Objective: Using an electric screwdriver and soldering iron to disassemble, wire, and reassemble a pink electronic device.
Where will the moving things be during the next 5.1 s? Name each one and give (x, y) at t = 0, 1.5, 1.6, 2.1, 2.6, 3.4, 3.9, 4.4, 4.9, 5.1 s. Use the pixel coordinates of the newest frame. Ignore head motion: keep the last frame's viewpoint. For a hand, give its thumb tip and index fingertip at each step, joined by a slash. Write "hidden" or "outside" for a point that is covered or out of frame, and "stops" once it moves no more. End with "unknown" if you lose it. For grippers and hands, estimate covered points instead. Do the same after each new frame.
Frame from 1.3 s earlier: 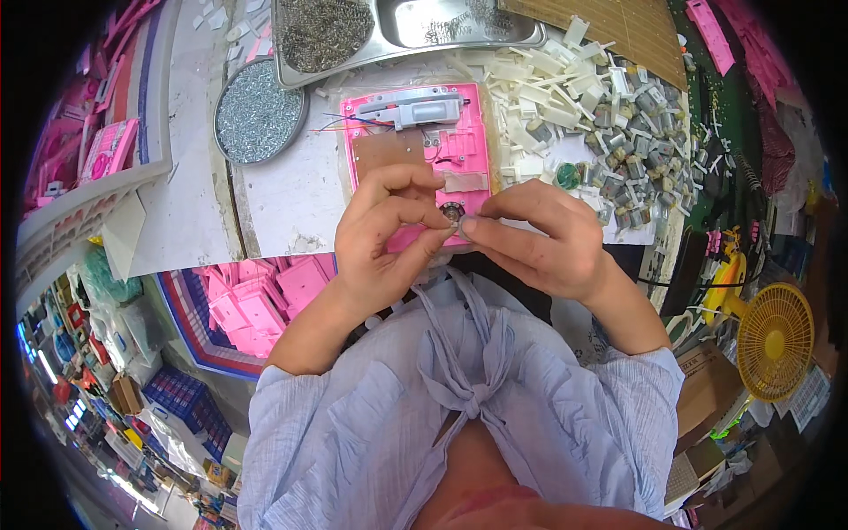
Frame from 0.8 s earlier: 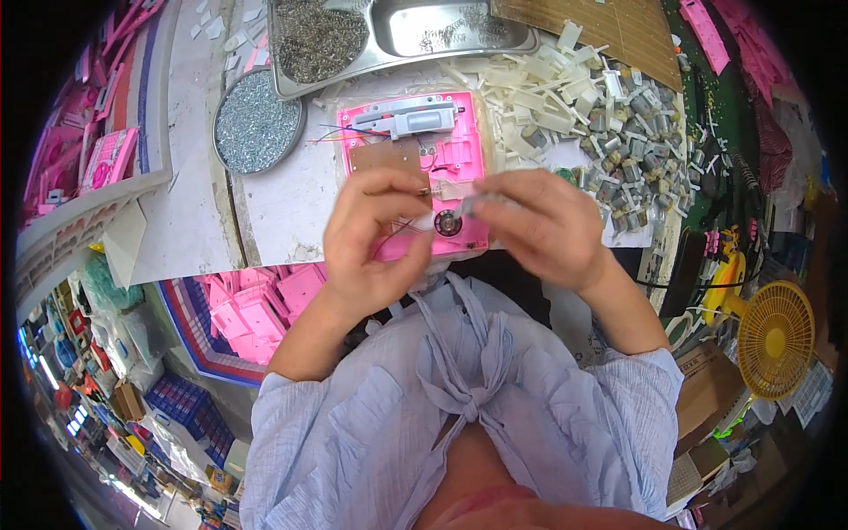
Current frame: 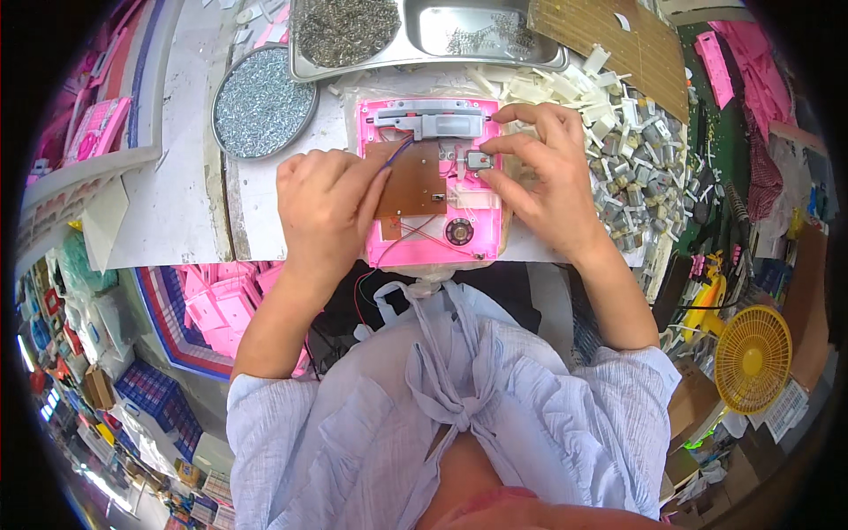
red and blue wires: (396, 152) hidden hidden (430, 154) (439, 143) (435, 147) (421, 134) hidden hidden hidden
left hand: (381, 174)/(382, 154) (440, 164)/(443, 146) (441, 162)/(440, 148) (426, 155)/(427, 142) (421, 143)/(424, 127) (422, 151)/(421, 139) (409, 142)/(407, 130) (456, 176)/(461, 162) (462, 170)/(466, 155) (462, 169)/(465, 154)
right hand: (493, 173)/(494, 151) (473, 163)/(471, 147) (472, 162)/(471, 146) (447, 155)/(453, 140) (466, 157)/(471, 147) (449, 153)/(451, 133) (457, 203)/(463, 200) (475, 182)/(487, 163) (481, 172)/(488, 161) (481, 171)/(490, 157)

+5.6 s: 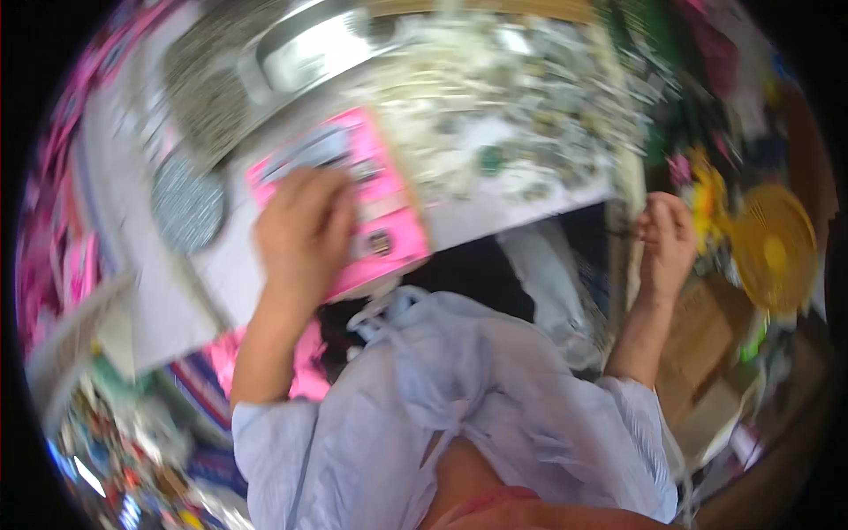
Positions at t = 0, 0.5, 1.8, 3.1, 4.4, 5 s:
left hand: (346, 191)/(344, 180) (351, 183)/(342, 175) (357, 194)/(349, 186) (357, 194)/(348, 190) (359, 185)/(350, 183) (360, 180)/(352, 181)
right hand: (656, 205)/(648, 192) (713, 111)/(706, 110) (463, 223)/(469, 195) (464, 227)/(466, 209) (453, 212)/(458, 193) (465, 210)/(470, 197)

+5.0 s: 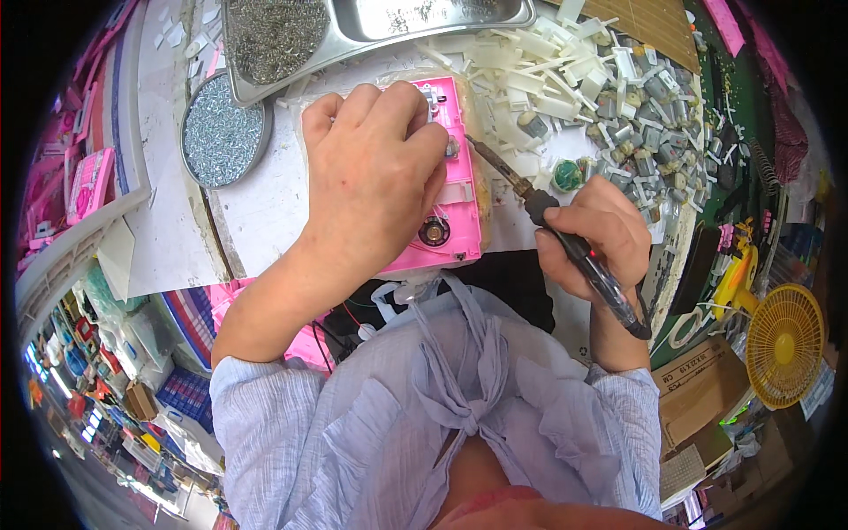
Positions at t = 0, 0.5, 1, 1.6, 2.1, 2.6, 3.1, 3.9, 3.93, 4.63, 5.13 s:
black soldering iron: (566, 236) (569, 235) (572, 239) (561, 228) (434, 115) (405, 114) (427, 102) (545, 204) (540, 208) (500, 220) (517, 219)
red and blue wires: hidden hidden hidden hidden (365, 129) (360, 131) (367, 124) (383, 140) stops
left hand: (433, 155)/(426, 153) (425, 155)/(433, 144) (378, 200)/(402, 172) (373, 179)/(379, 154) (376, 133)/(372, 114) (372, 133)/(365, 121) (370, 133)/(375, 126) (383, 151)/(375, 150) (383, 151)/(375, 149) (381, 147)/(371, 148) (377, 142)/(370, 148)
right hand: (538, 222)/(554, 214) (539, 222)/(559, 210) (546, 227)/(566, 215) (534, 224)/(559, 205) (402, 142)/(389, 68) (380, 130)/(352, 74) (387, 123)/(373, 53) (508, 200)/(539, 161) (507, 204)/(534, 167) (478, 210)/(476, 190) (493, 214)/(495, 185)

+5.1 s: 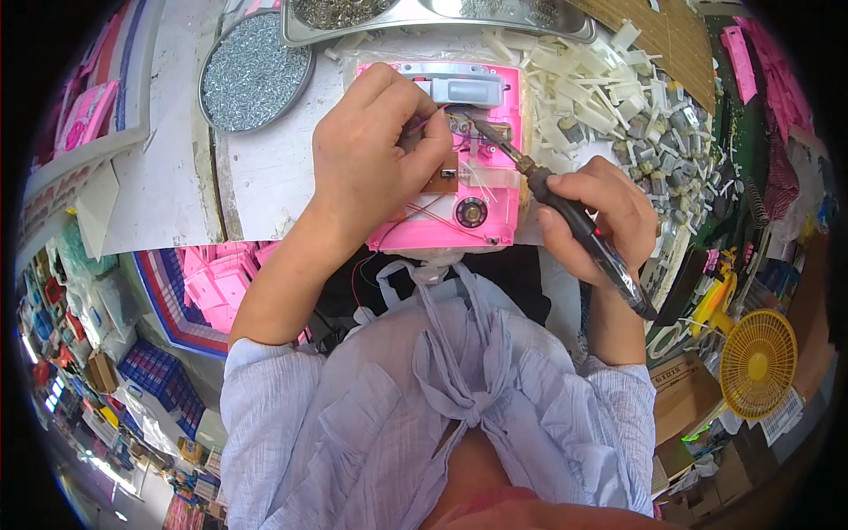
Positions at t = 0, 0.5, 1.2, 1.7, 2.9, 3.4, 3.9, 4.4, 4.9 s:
black soldering iron: (564, 212) (559, 203) (578, 212) (596, 212) (614, 211) (585, 260) (582, 256) (598, 263) (588, 260)
red and blue wires: (443, 110) (442, 111) (445, 109) (444, 111) (425, 116) stops
thin white wires: (476, 178) (476, 178) (476, 178) (476, 178) (478, 186) (469, 195) stops
left hand: (431, 113)/(424, 118) (432, 114)/(425, 118) (434, 114)/(425, 118) (436, 116)/(423, 119) (460, 188)/(469, 175) (452, 198)/(460, 185) (453, 198)/(463, 186) (453, 200)/(466, 186) (448, 204)/(465, 190)
right hand: (538, 204)/(555, 177) (532, 185)/(541, 159) (548, 204)/(569, 173) (568, 201)/(593, 172) (574, 221)/(598, 182) (558, 258)/(560, 236) (555, 255)/(559, 232) (576, 262)/(579, 238) (562, 261)/(565, 237)

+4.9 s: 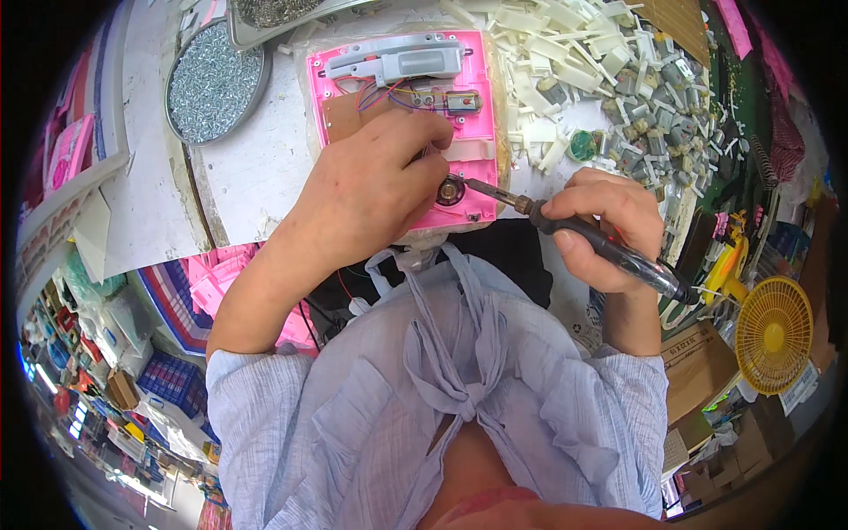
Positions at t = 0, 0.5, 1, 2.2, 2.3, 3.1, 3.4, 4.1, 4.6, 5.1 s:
black soldering iron: (580, 232) (580, 227) (653, 233) hidden hidden hidden hidden hidden hidden hidden
thin white wires: (448, 170) (453, 170) (430, 158) stops
left hand: (425, 184)/(439, 167) (423, 187)/(440, 169) (393, 194)/(383, 171) (123, 235)/(120, 227) (128, 228)/(126, 217) (416, 197)/(428, 154) (432, 142)/(442, 100) (429, 126)/(443, 98) (438, 123)/(461, 99) (440, 123)/(457, 100)
right hand: (551, 235)/(552, 207) (552, 228)/(552, 201) (648, 237)/(653, 198) (771, 198)/(772, 200) (768, 187)/(769, 189) (476, 107)/(497, 104) (477, 104)/(498, 108) (492, 119)/(501, 113) (497, 100)/(515, 104) (488, 116)/(503, 112)

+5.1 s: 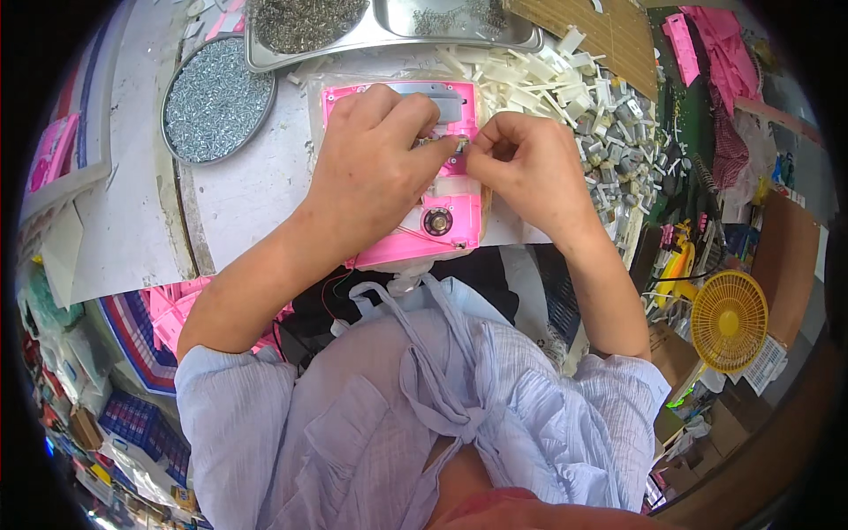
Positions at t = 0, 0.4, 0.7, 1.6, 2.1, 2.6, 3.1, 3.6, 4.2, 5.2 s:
pink plastic cover: (681, 48) (681, 48) (681, 48) (681, 48) (681, 48) (681, 48) (681, 48) (681, 37) (706, 172) (428, 169)
left hand: (432, 162)/(450, 144) (435, 159)/(452, 143) (433, 157)/(451, 140) (435, 158)/(453, 139) (438, 129)/(440, 108) (389, 153)/(374, 118) (375, 132)/(364, 116) (387, 208)/(394, 157) (453, 197)/(457, 140) (384, 198)/(362, 114)
right hand: (472, 157)/(482, 153) (476, 149)/(481, 151) (472, 149)/(488, 137) (472, 145)/(480, 146) (467, 148)/(472, 145) (461, 151)/(473, 151) (645, 75)/(650, 73) (680, 50)/(686, 47) (714, 232)/(721, 210) (483, 206)/(502, 148)

